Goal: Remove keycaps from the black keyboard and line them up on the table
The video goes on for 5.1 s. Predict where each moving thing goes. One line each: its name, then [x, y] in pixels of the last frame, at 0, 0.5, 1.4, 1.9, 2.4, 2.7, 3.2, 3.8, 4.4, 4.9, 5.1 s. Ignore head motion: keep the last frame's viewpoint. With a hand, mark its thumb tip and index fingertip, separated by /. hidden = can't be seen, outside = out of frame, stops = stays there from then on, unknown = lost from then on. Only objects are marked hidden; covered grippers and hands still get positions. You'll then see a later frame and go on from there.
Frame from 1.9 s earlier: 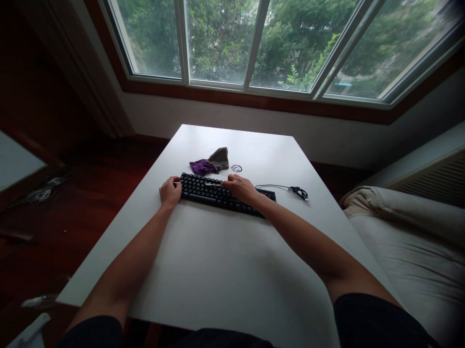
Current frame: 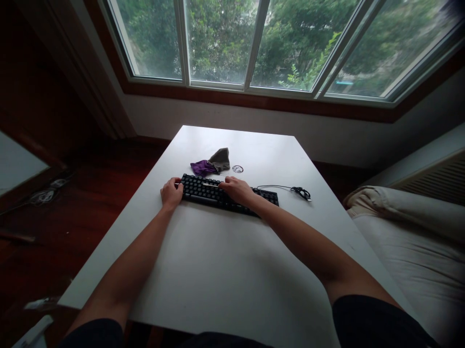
small white cleaning brush: [213, 183] [240, 191] [240, 191] [258, 194] [243, 192] [266, 197] [260, 195] [285, 201] [278, 200] [292, 203] [289, 206]
right hand: [225, 187]/[220, 187] [253, 193]/[247, 192] [253, 194]/[247, 193] [271, 197]/[265, 196] [255, 193]/[249, 193] [279, 199]/[273, 199] [272, 197]/[266, 196] [298, 204]/[292, 202] [290, 204]/[284, 202] [307, 208]/[299, 204] [303, 210]/[295, 206]

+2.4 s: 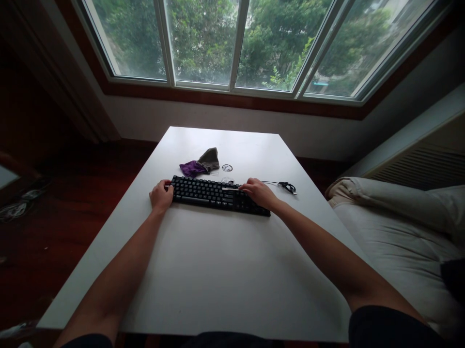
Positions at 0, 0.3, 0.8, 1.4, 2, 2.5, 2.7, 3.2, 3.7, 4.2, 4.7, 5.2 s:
small white cleaning brush: [233, 189] [255, 193] [250, 192] [273, 196] [266, 195] [279, 197] [276, 200] [261, 198] [275, 199] [251, 197] [240, 194] [224, 191]
right hand: [244, 191]/[239, 190] [267, 195]/[262, 194] [261, 192]/[255, 193] [284, 198]/[279, 197] [278, 198]/[272, 197] [292, 201]/[286, 198] [289, 203]/[282, 200] [273, 200]/[267, 199] [287, 202]/[280, 200] [263, 198]/[257, 197] [253, 195]/[246, 194] [236, 193]/[230, 192]

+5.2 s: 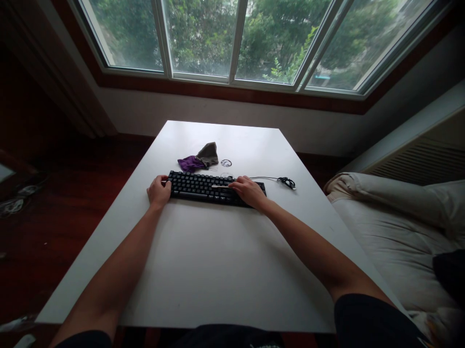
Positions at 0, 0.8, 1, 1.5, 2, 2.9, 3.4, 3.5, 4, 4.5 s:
small white cleaning brush: [223, 187] [206, 184] [208, 185] [218, 186] [203, 184] [197, 182] [191, 181] [186, 181] [193, 181] [175, 180]
right hand: [235, 189]/[229, 188] [218, 185]/[212, 186] [219, 187]/[214, 187] [228, 188]/[223, 188] [212, 187]/[208, 187] [207, 185]/[203, 184] [199, 183]/[196, 183] [195, 183]/[191, 182] [202, 183]/[199, 183] [183, 181]/[182, 181]

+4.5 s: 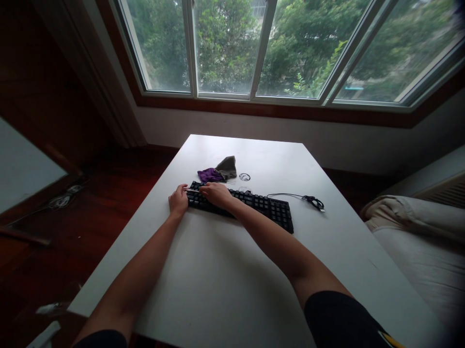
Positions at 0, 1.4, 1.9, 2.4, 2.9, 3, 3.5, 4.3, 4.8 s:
small white cleaning brush: [195, 191] [275, 210] [298, 214] [273, 206] [223, 202] [216, 200] [196, 194] stops
right hand: [203, 193]/[202, 194] [289, 211]/[283, 211] [312, 216]/[306, 215] [288, 210]/[280, 207] [236, 204]/[229, 203] [229, 203]/[222, 201] [207, 198]/[201, 196] [208, 197]/[206, 197] [210, 199]/[206, 199]

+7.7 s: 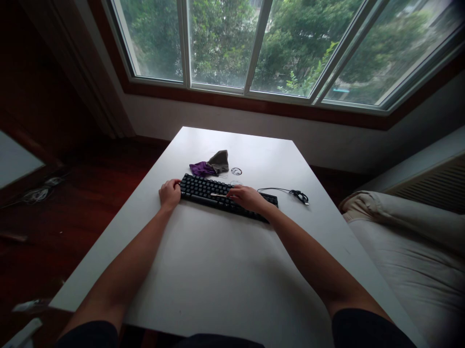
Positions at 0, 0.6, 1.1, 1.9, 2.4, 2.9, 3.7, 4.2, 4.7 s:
small white cleaning brush: [222, 195] [227, 197] [234, 198] [247, 202] [248, 203] [259, 206] [273, 209] [278, 211] [284, 212]
right hand: [229, 198]/[226, 198] [237, 201]/[233, 200] [246, 201]/[241, 201] [257, 204]/[252, 205] [260, 205]/[255, 205] [270, 206]/[265, 207] [286, 210]/[282, 211] [290, 213]/[287, 213] [295, 216]/[292, 216]

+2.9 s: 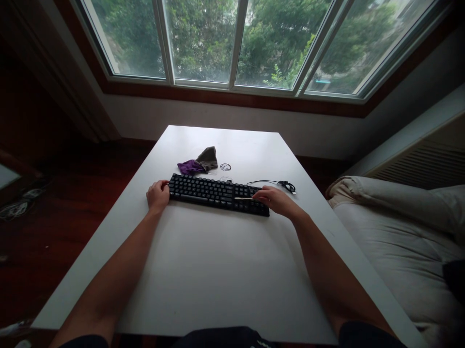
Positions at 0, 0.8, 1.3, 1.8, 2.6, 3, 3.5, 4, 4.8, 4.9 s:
small white cleaning brush: [247, 199] [261, 201] [266, 202] [271, 203] [276, 204] [272, 206] [267, 205] [271, 207] [265, 205] [264, 205]
right hand: [257, 198]/[253, 200] [273, 200]/[269, 202] [277, 203]/[274, 204] [281, 205]/[280, 206] [287, 204]/[284, 205] [282, 208]/[281, 208] [279, 208]/[277, 208] [282, 210]/[280, 210] [276, 209]/[274, 209] [275, 208]/[273, 209]

